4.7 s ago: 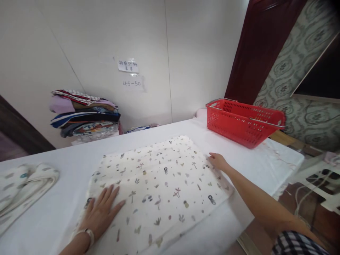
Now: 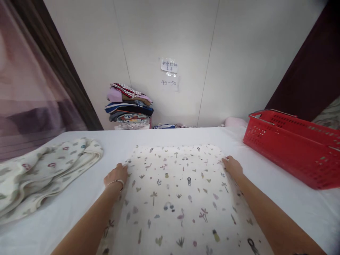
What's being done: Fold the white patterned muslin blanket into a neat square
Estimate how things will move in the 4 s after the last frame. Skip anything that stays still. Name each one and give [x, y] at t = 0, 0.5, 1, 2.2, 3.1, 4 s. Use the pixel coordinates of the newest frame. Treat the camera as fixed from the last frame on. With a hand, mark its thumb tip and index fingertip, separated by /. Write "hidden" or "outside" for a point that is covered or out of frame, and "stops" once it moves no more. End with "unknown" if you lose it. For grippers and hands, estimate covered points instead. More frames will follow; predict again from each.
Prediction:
white patterned muslin blanket: [176, 193] [177, 193] [177, 191] [178, 193] [178, 193] [182, 210]
left hand: [126, 166]/[123, 169] [133, 154]/[129, 156] [138, 147]/[132, 151] [149, 150]/[145, 146] outside/[115, 249] outside
right hand: [224, 159]/[227, 159] [217, 148]/[220, 149] [215, 143]/[216, 146] [197, 150]/[198, 145] [249, 220]/[242, 204] outside

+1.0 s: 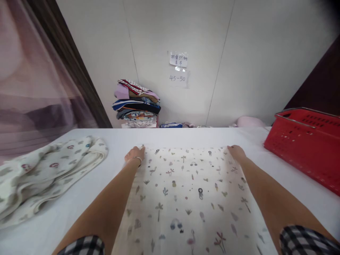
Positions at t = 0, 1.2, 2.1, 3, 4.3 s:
white patterned muslin blanket: [186, 205] [187, 209] [187, 209] [193, 237] [186, 215]
left hand: [143, 148]/[137, 151] [155, 152]/[151, 147] outside outside outside
right hand: [229, 146]/[230, 150] [209, 154]/[210, 148] [282, 254]/[270, 229] outside outside

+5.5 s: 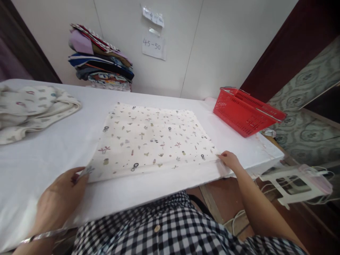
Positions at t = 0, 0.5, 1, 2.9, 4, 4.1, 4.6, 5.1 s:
white patterned muslin blanket: [157, 136] [161, 140] [158, 139] [157, 146] [147, 138] [145, 138] [154, 127] [150, 124]
left hand: [87, 173]/[85, 170] [86, 177]/[85, 171] [72, 179]/[74, 171] [106, 119]/[100, 124] [89, 158]/[91, 156] [88, 154]/[90, 151] [103, 93]/[98, 88] [116, 134]/[111, 134]

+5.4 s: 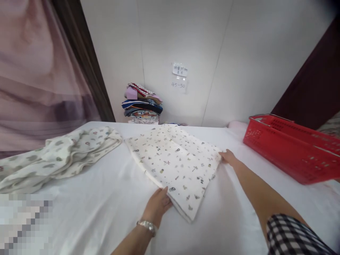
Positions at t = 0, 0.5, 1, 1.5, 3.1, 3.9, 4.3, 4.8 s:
white patterned muslin blanket: [173, 159] [173, 161] [166, 177] [172, 180] [171, 166] [171, 165] [169, 170] [164, 172]
left hand: [168, 186]/[169, 185] [171, 202]/[170, 192] [136, 237]/[137, 225] [131, 227]/[132, 214] [145, 130]/[143, 130] [133, 193]/[129, 187] unknown
right hand: [218, 153]/[224, 149] [219, 161]/[227, 155] [226, 181]/[236, 178] [235, 195]/[233, 181] [193, 131]/[201, 128] [216, 179]/[219, 170] [219, 201]/[221, 184] [216, 190]/[218, 176]

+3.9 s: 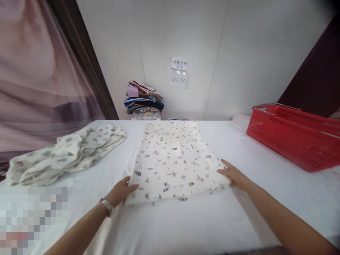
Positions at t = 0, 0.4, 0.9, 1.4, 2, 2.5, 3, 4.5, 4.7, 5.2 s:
white patterned muslin blanket: [174, 157] [172, 162] [168, 164] [168, 163] [172, 165] [174, 163] [175, 165] [172, 165] [171, 164] [170, 157]
right hand: [218, 169]/[222, 161] [221, 189]/[224, 174] [219, 179]/[221, 167] [219, 180]/[217, 168] [223, 174]/[219, 170] [223, 181]/[219, 168] [222, 182]/[219, 171] unknown

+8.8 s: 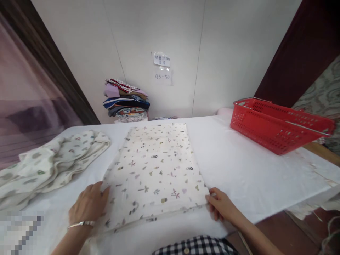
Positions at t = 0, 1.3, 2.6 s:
left hand: [108, 187]/[103, 184] [198, 185]/[196, 189] [191, 193]/[195, 189]
right hand: [207, 195]/[206, 197] [200, 184]/[198, 178] [203, 188]/[205, 191]

